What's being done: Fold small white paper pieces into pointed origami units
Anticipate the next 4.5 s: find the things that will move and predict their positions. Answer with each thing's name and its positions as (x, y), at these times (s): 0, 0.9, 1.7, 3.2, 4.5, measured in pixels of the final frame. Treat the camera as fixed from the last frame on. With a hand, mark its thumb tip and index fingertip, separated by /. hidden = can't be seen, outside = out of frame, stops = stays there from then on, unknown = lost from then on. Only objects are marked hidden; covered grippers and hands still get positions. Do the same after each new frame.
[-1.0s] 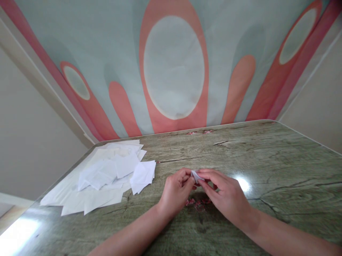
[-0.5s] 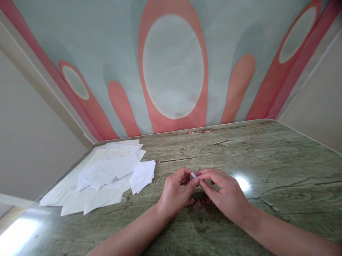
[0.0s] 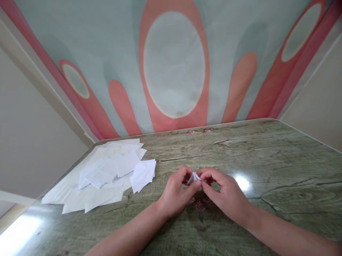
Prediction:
small folded white paper: (194, 178) (198, 177) (198, 180) (201, 173) (202, 177)
left hand: (200, 182)/(195, 181) (198, 184)/(193, 178) (198, 181)/(195, 175) (197, 177)/(194, 185) (198, 176)/(203, 171)
right hand: (203, 182)/(200, 184) (202, 181)/(201, 181) (206, 183)/(204, 185) (200, 178)/(205, 183) (201, 181)/(195, 175)

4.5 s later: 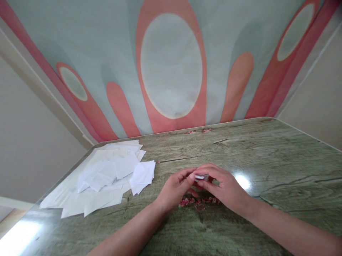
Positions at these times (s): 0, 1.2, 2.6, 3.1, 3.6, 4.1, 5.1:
small folded white paper: (201, 177) (197, 180) (195, 178) (195, 179) (193, 183) (192, 182) (197, 181)
left hand: (197, 176)/(202, 171) (199, 184)/(200, 170) (196, 183)/(195, 169) (192, 180)/(190, 173) (186, 181)/(187, 182) (190, 181)/(193, 179) (197, 180)/(196, 180)
right hand: (200, 182)/(194, 175) (202, 179)/(196, 180) (206, 179)/(199, 180) (207, 179)/(199, 181) (207, 178)/(199, 180) (201, 175)/(199, 178) (200, 178)/(199, 180)

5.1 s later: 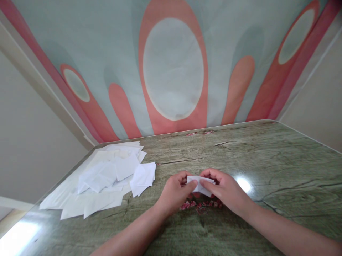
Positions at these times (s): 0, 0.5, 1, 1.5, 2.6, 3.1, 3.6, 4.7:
small folded white paper: (199, 184) (201, 184) (194, 183) (198, 174) (198, 187) (197, 187) (197, 188) (198, 183)
right hand: (201, 181)/(200, 182) (202, 178)/(201, 174) (203, 186)/(199, 187) (203, 183)/(198, 181) (203, 187)/(198, 185) (202, 188)/(196, 184) (201, 188)/(197, 186) (201, 182)/(196, 178)

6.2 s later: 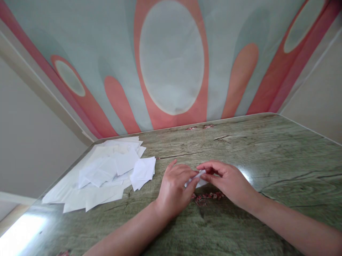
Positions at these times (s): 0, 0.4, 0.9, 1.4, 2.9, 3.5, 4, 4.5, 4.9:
left hand: (197, 179)/(200, 177) (196, 179)/(200, 179) (196, 180)/(201, 178) (196, 177)/(198, 178) (198, 181)/(199, 182) (193, 185)/(196, 178) (194, 183)/(193, 178) (195, 180)/(191, 175) (195, 175)/(191, 168)
right hand: (202, 175)/(197, 170) (201, 174)/(197, 172) (201, 175)/(199, 175) (201, 173)/(201, 175) (203, 178)/(201, 180) (203, 177)/(201, 179) (201, 184)/(197, 180) (201, 182)/(197, 181) (202, 178)/(199, 178)

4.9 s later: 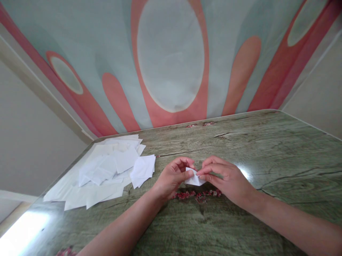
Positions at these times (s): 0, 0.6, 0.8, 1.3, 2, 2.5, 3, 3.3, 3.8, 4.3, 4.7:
left hand: (195, 173)/(191, 165) (196, 176)/(197, 175) (197, 176)/(197, 177) (196, 173)/(198, 172) (197, 176)/(201, 173) (197, 176)/(200, 175) (198, 176)/(199, 177) (197, 175)/(198, 176) (197, 176)/(198, 177) stops
right hand: (202, 175)/(198, 176) (202, 174)/(198, 173) (201, 174)/(197, 171) (201, 171)/(203, 175) (201, 171)/(202, 174) (200, 172)/(200, 172) (200, 172)/(201, 174) (203, 170)/(202, 173) (201, 171)/(201, 174) (202, 173)/(202, 176) (206, 166)/(205, 168)

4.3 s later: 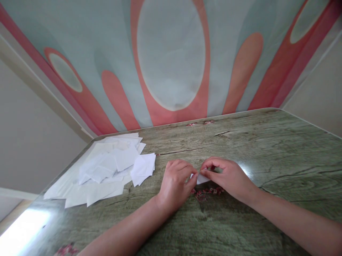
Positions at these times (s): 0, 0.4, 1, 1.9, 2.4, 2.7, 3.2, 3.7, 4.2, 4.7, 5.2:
small folded white paper: (201, 178) (199, 176) (199, 173) (199, 171) (201, 174) (199, 180) (196, 175) (196, 177) (197, 181) (197, 184) (195, 177)
left hand: (197, 175)/(198, 177) (195, 174)/(197, 177) (191, 169)/(195, 169) (190, 177)/(199, 175) (195, 173)/(195, 158) (194, 173)/(194, 161) (192, 169)/(191, 161) (193, 176)/(197, 175) (195, 179)/(198, 179) (197, 180)/(195, 182) (187, 172)/(190, 173)
right hand: (203, 171)/(202, 174) (207, 164)/(206, 166) (205, 166)/(206, 169) (207, 161)/(206, 160) (203, 171)/(201, 177) (205, 167)/(203, 169) (200, 176)/(198, 172) (200, 177)/(201, 178) (201, 179)/(200, 180) (203, 179)/(203, 184) (202, 179)/(200, 177)

